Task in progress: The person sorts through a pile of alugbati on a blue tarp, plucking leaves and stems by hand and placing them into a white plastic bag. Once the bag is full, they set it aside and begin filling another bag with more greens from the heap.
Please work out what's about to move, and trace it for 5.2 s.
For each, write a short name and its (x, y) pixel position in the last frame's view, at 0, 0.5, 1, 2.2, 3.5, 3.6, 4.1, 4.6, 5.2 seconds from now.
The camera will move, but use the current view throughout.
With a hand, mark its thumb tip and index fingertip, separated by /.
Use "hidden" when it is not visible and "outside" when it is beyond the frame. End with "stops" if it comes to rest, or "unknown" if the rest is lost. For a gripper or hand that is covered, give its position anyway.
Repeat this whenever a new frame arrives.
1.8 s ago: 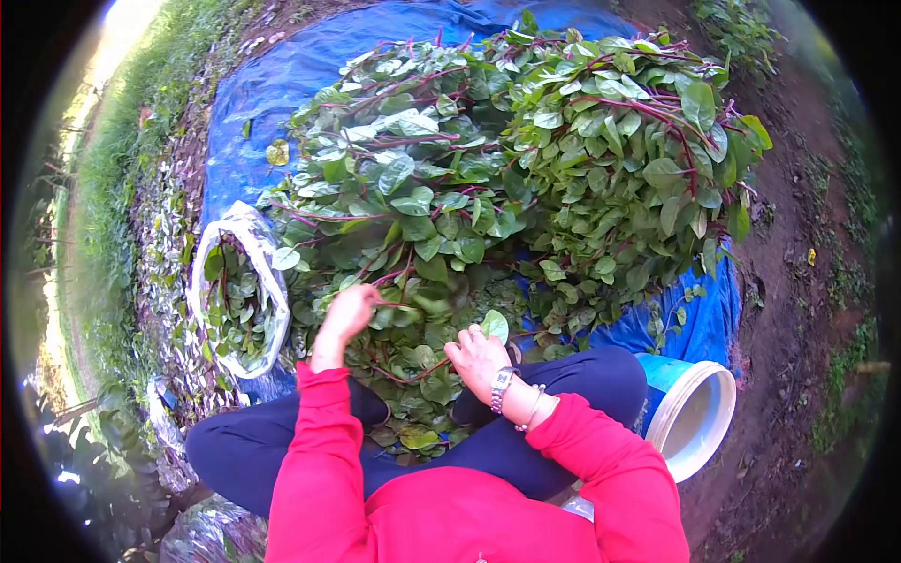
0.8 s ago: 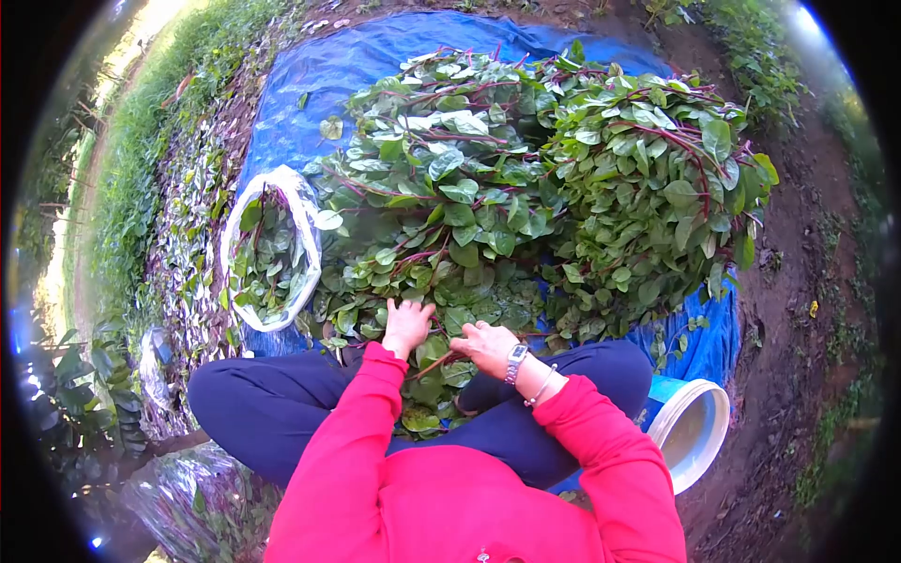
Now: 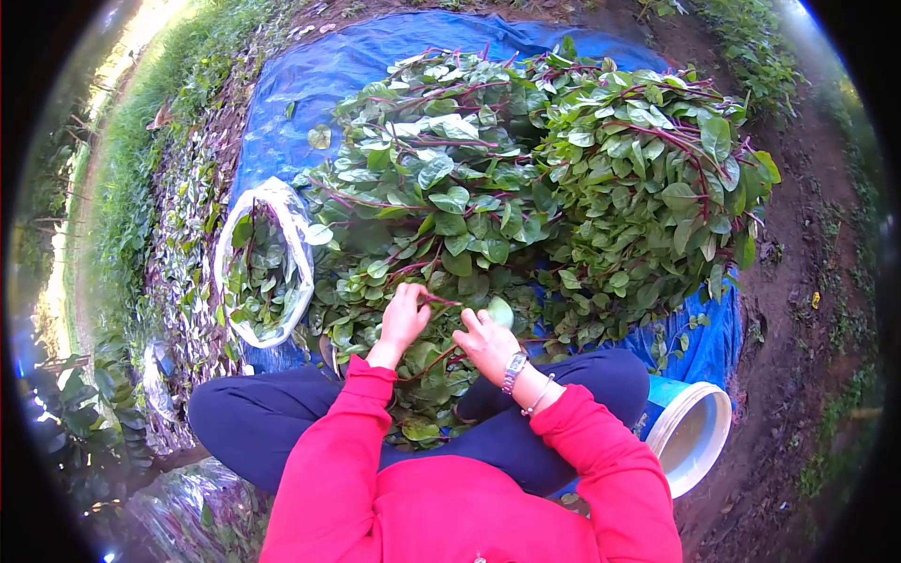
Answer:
bunch of red-stemmed alugbati: (453, 349) (472, 342) (457, 354) (452, 361) (461, 345) (460, 345) (454, 339) (463, 338) (449, 336)
left hand: (428, 309)/(426, 295) (436, 268)/(424, 237) (335, 302)/(333, 287) (429, 280)/(424, 274) (431, 274)/(431, 266) (429, 270)/(430, 268) (454, 328)/(458, 320) (466, 281)/(462, 270) (416, 285)/(418, 279)
right hand: (471, 343)/(459, 332) (487, 332)/(488, 328) (472, 346)/(471, 337) (472, 350)/(471, 340) (480, 339)/(476, 331) (481, 344)/(478, 338) (465, 336)/(463, 324) (472, 332)/(471, 327) (465, 339)/(463, 332)

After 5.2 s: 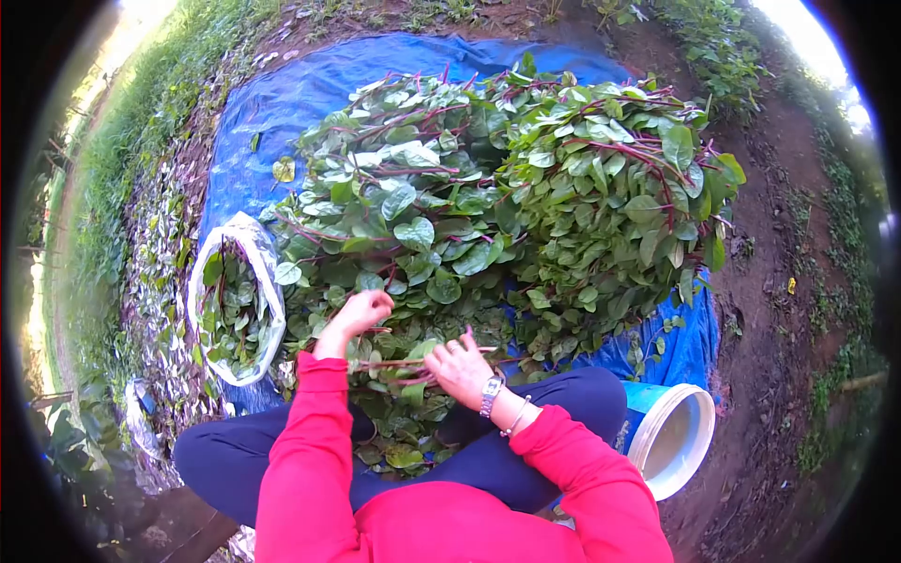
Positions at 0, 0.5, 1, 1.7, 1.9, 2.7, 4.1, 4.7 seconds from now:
bunch of red-stemmed alugbati: (422, 366) (421, 374) (418, 374) (419, 362) (418, 363) (412, 367) (410, 348) (417, 370)
left hand: (386, 317)/(387, 311) (373, 316)/(361, 300) (371, 328)/(363, 317) (396, 322)/(403, 309) (401, 354)/(414, 341) (350, 317)/(352, 308) (381, 343)/(385, 332) (339, 295)/(338, 290)
right hand: (438, 368)/(436, 361) (440, 372)/(434, 365) (438, 371)/(431, 361) (438, 360)/(434, 351) (438, 358)/(434, 348) (441, 364)/(435, 357) (452, 356)/(442, 336) (444, 371)/(436, 362)

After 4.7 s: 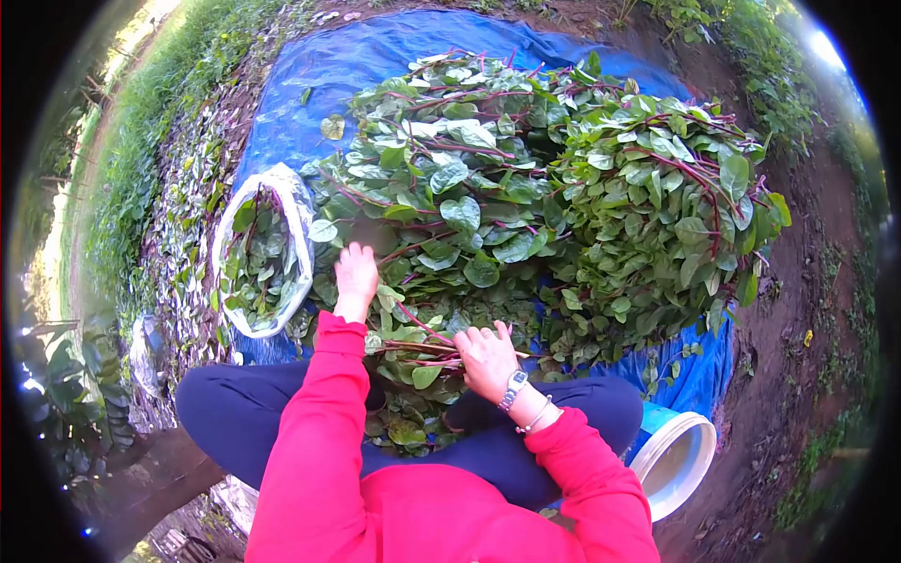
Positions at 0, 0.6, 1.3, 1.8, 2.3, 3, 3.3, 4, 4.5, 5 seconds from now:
left hand: (373, 261)/(372, 256) (432, 254)/(435, 241) (445, 313)/(460, 288) (421, 258)/(424, 253) (441, 332)/(446, 319) (413, 259)/(419, 246) (412, 267)/(408, 259) (404, 326)/(419, 320) (403, 354)/(430, 347) (441, 277)/(426, 268)
right hand: (469, 356)/(463, 346) (471, 351)/(464, 337) (471, 338)/(470, 330) (472, 337)/(468, 324) (464, 340)/(459, 326) (462, 348)/(457, 335) (465, 345)/(458, 330) (477, 332)/(471, 322) (464, 348)/(459, 340) (473, 355)/(465, 337)

